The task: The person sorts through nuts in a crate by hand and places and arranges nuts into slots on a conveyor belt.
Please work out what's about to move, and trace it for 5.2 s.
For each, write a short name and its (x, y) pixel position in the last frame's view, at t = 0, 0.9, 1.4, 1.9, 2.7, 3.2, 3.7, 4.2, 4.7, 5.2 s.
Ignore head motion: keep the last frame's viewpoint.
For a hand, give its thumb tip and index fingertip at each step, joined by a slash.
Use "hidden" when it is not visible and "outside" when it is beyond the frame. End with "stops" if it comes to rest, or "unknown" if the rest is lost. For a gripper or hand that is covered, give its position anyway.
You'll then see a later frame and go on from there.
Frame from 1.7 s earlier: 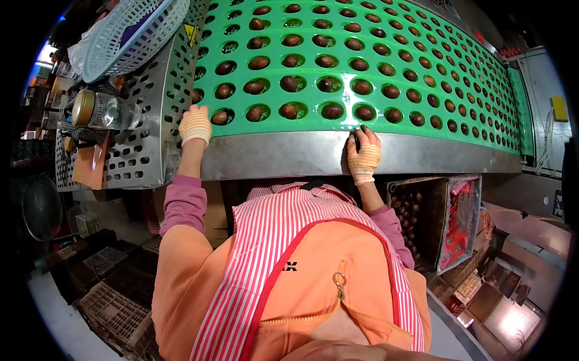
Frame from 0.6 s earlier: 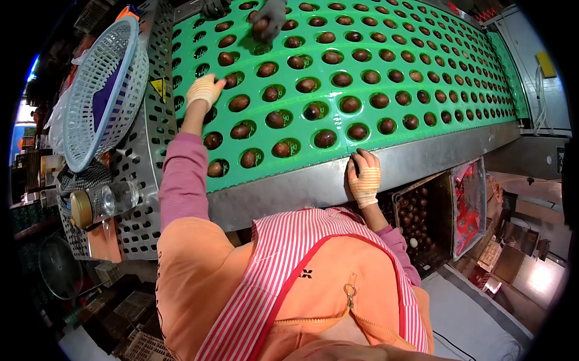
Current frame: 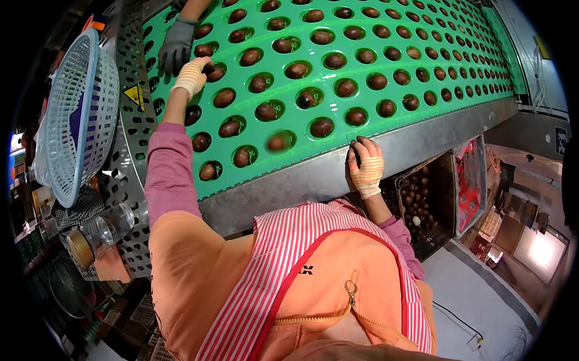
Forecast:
left hand: (203, 76)/(209, 62) (247, 91)/(235, 72) (248, 164)/(251, 143) (284, 144)/(271, 133) (355, 166)/(362, 143) (177, 85)/(166, 78) (219, 70)/(204, 52) (414, 172)/(430, 163) (416, 169)/(430, 160) (416, 169)/(428, 158)
right hand: (352, 150)/(354, 143) (352, 154)/(357, 146) (433, 176)/(433, 172) (403, 203)/(408, 193) (404, 191)/(402, 168) (408, 219)/(409, 218) (412, 213)/(407, 216) (412, 220)/(408, 218) (416, 225)/(420, 226) (409, 221)/(416, 216)

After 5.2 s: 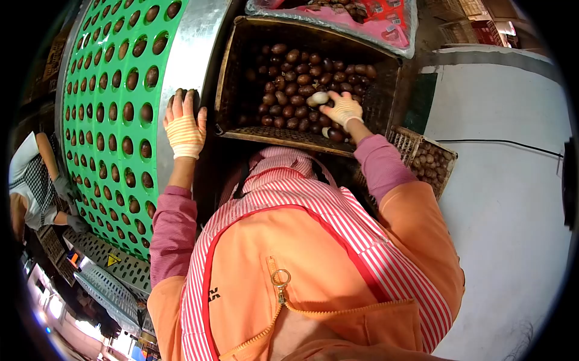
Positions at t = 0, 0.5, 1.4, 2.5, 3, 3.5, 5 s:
pale whitish nut: (318, 98) (286, 103) (286, 103) (311, 97) (312, 97) hidden hidden
handful of brown nuts: hidden hidden (317, 117) (306, 112) (307, 114) (305, 121) (131, 206)
left hand: (203, 108)/(191, 90) (210, 97)/(201, 80) (302, 137)/(306, 97) (301, 127)/(303, 96) (306, 122)/(303, 96) (300, 143)/(296, 106) (135, 210)/(122, 200)
right hand: (323, 108)/(331, 92) (336, 96)/(348, 87) (330, 105)/(332, 111) (305, 102)/(310, 105) (306, 101)/(302, 109) (308, 106)/(298, 114) (117, 212)/(122, 201)

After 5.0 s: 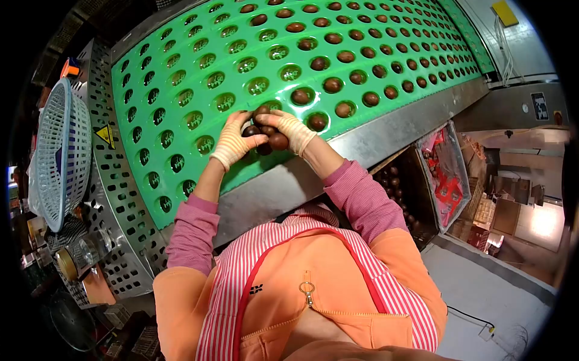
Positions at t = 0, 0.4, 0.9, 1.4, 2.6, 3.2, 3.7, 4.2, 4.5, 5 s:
pale whitish nut: hidden (215, 104) (236, 83) (254, 65) stops
handful of brown nuts: (265, 132) (225, 120) (235, 74) hidden hidden hidden hidden hidden hidden hidden
left hand: (265, 138)/(254, 112) (206, 107)/(213, 104) (231, 51)/(237, 57) (291, 49)/(282, 43) (256, 154)/(260, 135) (260, 88)/(268, 75) (369, 126)/(374, 115) (367, 200)/(379, 187) (370, 210)/(380, 187) (364, 210)/(369, 189)
right hand: (259, 116)/(256, 114) (248, 92)/(248, 73) (260, 83)/(258, 68) (305, 119)/(308, 106) (329, 148)/(331, 141) (338, 169)/(342, 160) (398, 222)/(398, 221) (386, 203)/(384, 210) (383, 201)/(379, 208) (387, 203)/(378, 207)

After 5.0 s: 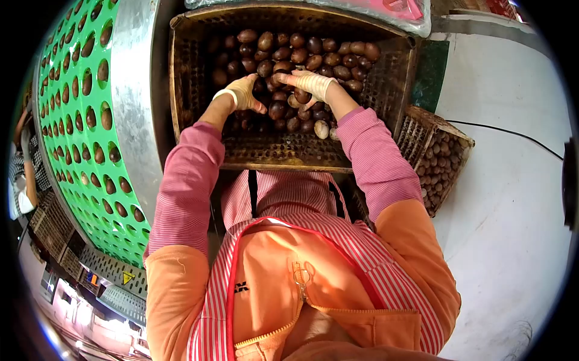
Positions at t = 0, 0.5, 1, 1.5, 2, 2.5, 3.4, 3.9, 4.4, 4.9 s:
handful of brown nuts: (279, 96) (283, 97) (285, 98) (130, 185) (142, 259) (137, 266) hidden hidden hidden hidden
left hand: (262, 114)/(254, 75) (283, 112)/(269, 79) (290, 115)/(273, 78) (146, 218)/(116, 155) (150, 262)/(138, 256) (134, 264)/(132, 263) (134, 250)/(122, 243) (96, 221)/(87, 223) (139, 255)/(131, 249) (130, 235)/(122, 234)
right hand: (275, 77)/(293, 75) (278, 77)/(277, 88) (283, 74)/(275, 83) (108, 170)/(109, 163) (132, 264)/(133, 253) (112, 241)/(101, 230) (110, 227)/(104, 222) (133, 215)/(124, 215) stops

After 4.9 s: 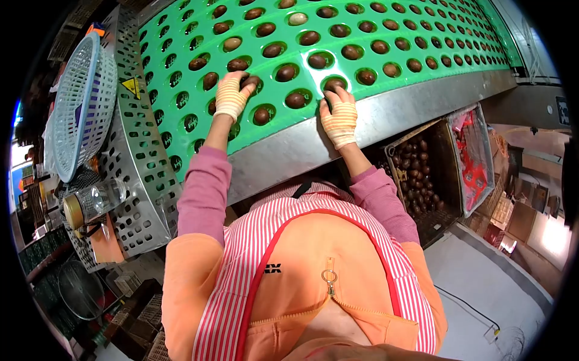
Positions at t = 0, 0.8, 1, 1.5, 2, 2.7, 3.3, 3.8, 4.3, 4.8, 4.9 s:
handful of brown nuts: hidden hidden hidden (415, 163) (413, 172) (413, 175) (437, 154) (219, 124) (166, 110) (166, 123) (167, 122)
left hand: (253, 86)/(247, 73) (278, 104)/(279, 88) (385, 122)/(383, 107) (405, 153)/(414, 134) (401, 179)/(410, 157) (409, 181)/(417, 164) (430, 169)/(447, 145) (222, 138)/(207, 98) (174, 117)/(169, 118) stops
right hand: (323, 102)/(325, 93) (389, 143)/(389, 136) (432, 175)/(431, 172) (426, 170)/(429, 172) (427, 167)/(421, 167) (420, 167)/(408, 166) (449, 148)/(429, 136) (211, 103)/(209, 120) (153, 87)/(160, 78) (154, 54)/(147, 40) (156, 67)/(148, 59)

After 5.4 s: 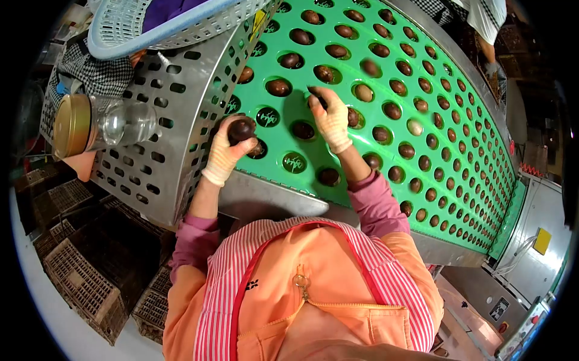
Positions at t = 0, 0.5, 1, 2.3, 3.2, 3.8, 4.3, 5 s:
handful of brown nuts: (242, 131) (294, 166) (336, 187) hidden hidden hidden hidden hidden
left hand: (254, 142)/(247, 119) (294, 172)/(293, 154) (233, 115)/(254, 95) (300, 153)/(300, 135) (298, 65)/(301, 57) (344, 196)/(356, 179) (376, 225)/(388, 213) (380, 223)/(392, 210)
right hand: (312, 99)/(312, 91) (369, 190)/(373, 181) (368, 212)/(372, 209) (360, 210)/(375, 203) (364, 208)/(379, 203) (364, 208)/(378, 202) (381, 266)/(392, 266) (346, 278)/(350, 282)

